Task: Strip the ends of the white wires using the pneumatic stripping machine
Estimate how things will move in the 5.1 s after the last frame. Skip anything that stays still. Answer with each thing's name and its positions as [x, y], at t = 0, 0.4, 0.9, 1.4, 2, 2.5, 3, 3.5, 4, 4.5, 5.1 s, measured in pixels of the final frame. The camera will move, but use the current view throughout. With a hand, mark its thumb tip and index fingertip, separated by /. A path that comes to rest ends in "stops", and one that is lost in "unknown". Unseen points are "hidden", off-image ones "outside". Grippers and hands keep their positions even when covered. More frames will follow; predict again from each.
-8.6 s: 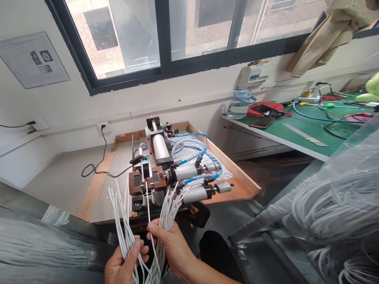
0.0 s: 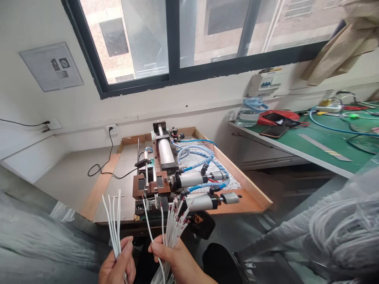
bunch of unstripped white wires: hidden [120, 255] [126, 263] [115, 265] [98, 247] [108, 247] [118, 246] [128, 246] [125, 258] [120, 237] [112, 226]
bunch of stripped white wires: [172, 237] [171, 256] [163, 251] [175, 247] [172, 262] [170, 221] [171, 229] [162, 270] outside [175, 255] [169, 221]
right hand: [154, 244]/[152, 251] [151, 261]/[153, 273] [147, 257]/[153, 270] [156, 249]/[158, 266] [152, 269]/[153, 277] [154, 219]/[150, 228] [154, 234]/[151, 243] outside outside [154, 258]/[155, 258] [152, 217]/[151, 226]

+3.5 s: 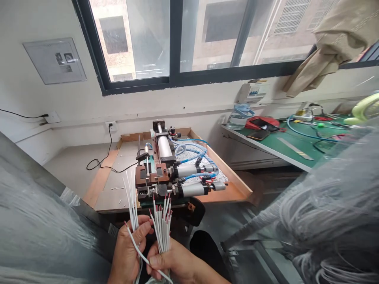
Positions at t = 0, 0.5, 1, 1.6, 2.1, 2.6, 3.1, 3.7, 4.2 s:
bunch of unstripped white wires: [134, 221] [132, 231] [127, 216] [118, 208] [130, 208] [129, 218] [114, 214] [119, 215] hidden
bunch of stripped white wires: [163, 238] [159, 255] [173, 232] [167, 206] [167, 218] [167, 234] [174, 225] [168, 208] [169, 211]
left hand: [150, 223]/[149, 220] [148, 229]/[148, 227] [143, 211]/[140, 212] [133, 206]/[130, 205] [141, 206]/[141, 204] [138, 211]/[141, 217] [123, 203]/[124, 203] [133, 207]/[131, 209] unknown
right hand: [152, 265]/[148, 270] outside/[144, 274] [155, 232]/[155, 234] [154, 200]/[152, 208] [152, 214]/[151, 224] [149, 234]/[147, 247] [156, 221]/[153, 232] [156, 204]/[150, 212] [156, 210]/[151, 218]

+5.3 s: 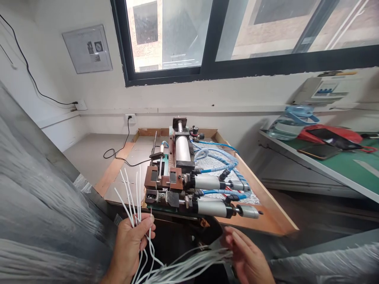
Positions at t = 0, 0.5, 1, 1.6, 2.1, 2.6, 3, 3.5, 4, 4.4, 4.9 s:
bunch of unstripped white wires: [136, 220] [135, 224] [136, 224] [152, 231] [140, 223] [129, 215] [127, 211] [130, 213] [133, 210] [141, 220] [134, 218]
bunch of stripped white wires: [192, 264] [160, 278] stops
red-handled scissors: [230, 186] [230, 186] [227, 202] [214, 277] [257, 265] [240, 185] stops
left hand: [151, 216]/[151, 217] [152, 217]/[153, 218] [154, 220]/[154, 220] [169, 236]/[169, 237] unknown

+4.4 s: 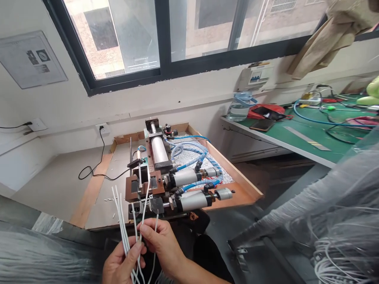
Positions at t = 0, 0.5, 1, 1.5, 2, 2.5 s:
bunch of unstripped white wires: [127, 245] [119, 245] [118, 242] [121, 240] [118, 238] [119, 246]
bunch of stripped white wires: outside outside [154, 277] [153, 252] [160, 239] [154, 238]
left hand: [139, 242]/[139, 239] [127, 240]/[127, 239] [126, 240]/[127, 239] [130, 239]/[131, 235] [125, 237]/[130, 230] [131, 241]/[127, 235]
right hand: [141, 224]/[138, 234] [143, 239]/[141, 252] [143, 243]/[142, 256] [134, 259]/[130, 265] [143, 232]/[140, 243] [140, 230]/[136, 238]

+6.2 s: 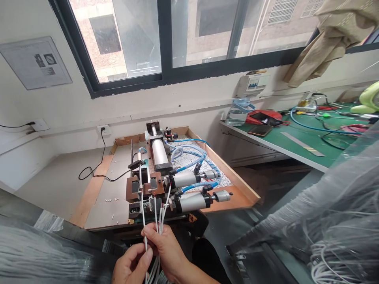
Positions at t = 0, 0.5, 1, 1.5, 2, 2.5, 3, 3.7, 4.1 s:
bunch of unstripped white wires: [145, 239] [131, 241] [115, 246] [114, 234] [116, 228] [120, 225] [117, 228] [128, 275] outside
bunch of stripped white wires: [160, 229] [149, 252] [155, 266] [160, 233] [160, 224] [161, 228] [161, 226] outside outside
right hand: [145, 226]/[145, 236] [139, 278]/[134, 260] [138, 261]/[138, 270] [145, 226]/[144, 231] [145, 219]/[143, 228] [147, 224]/[145, 237] [148, 220]/[144, 233] outside outside

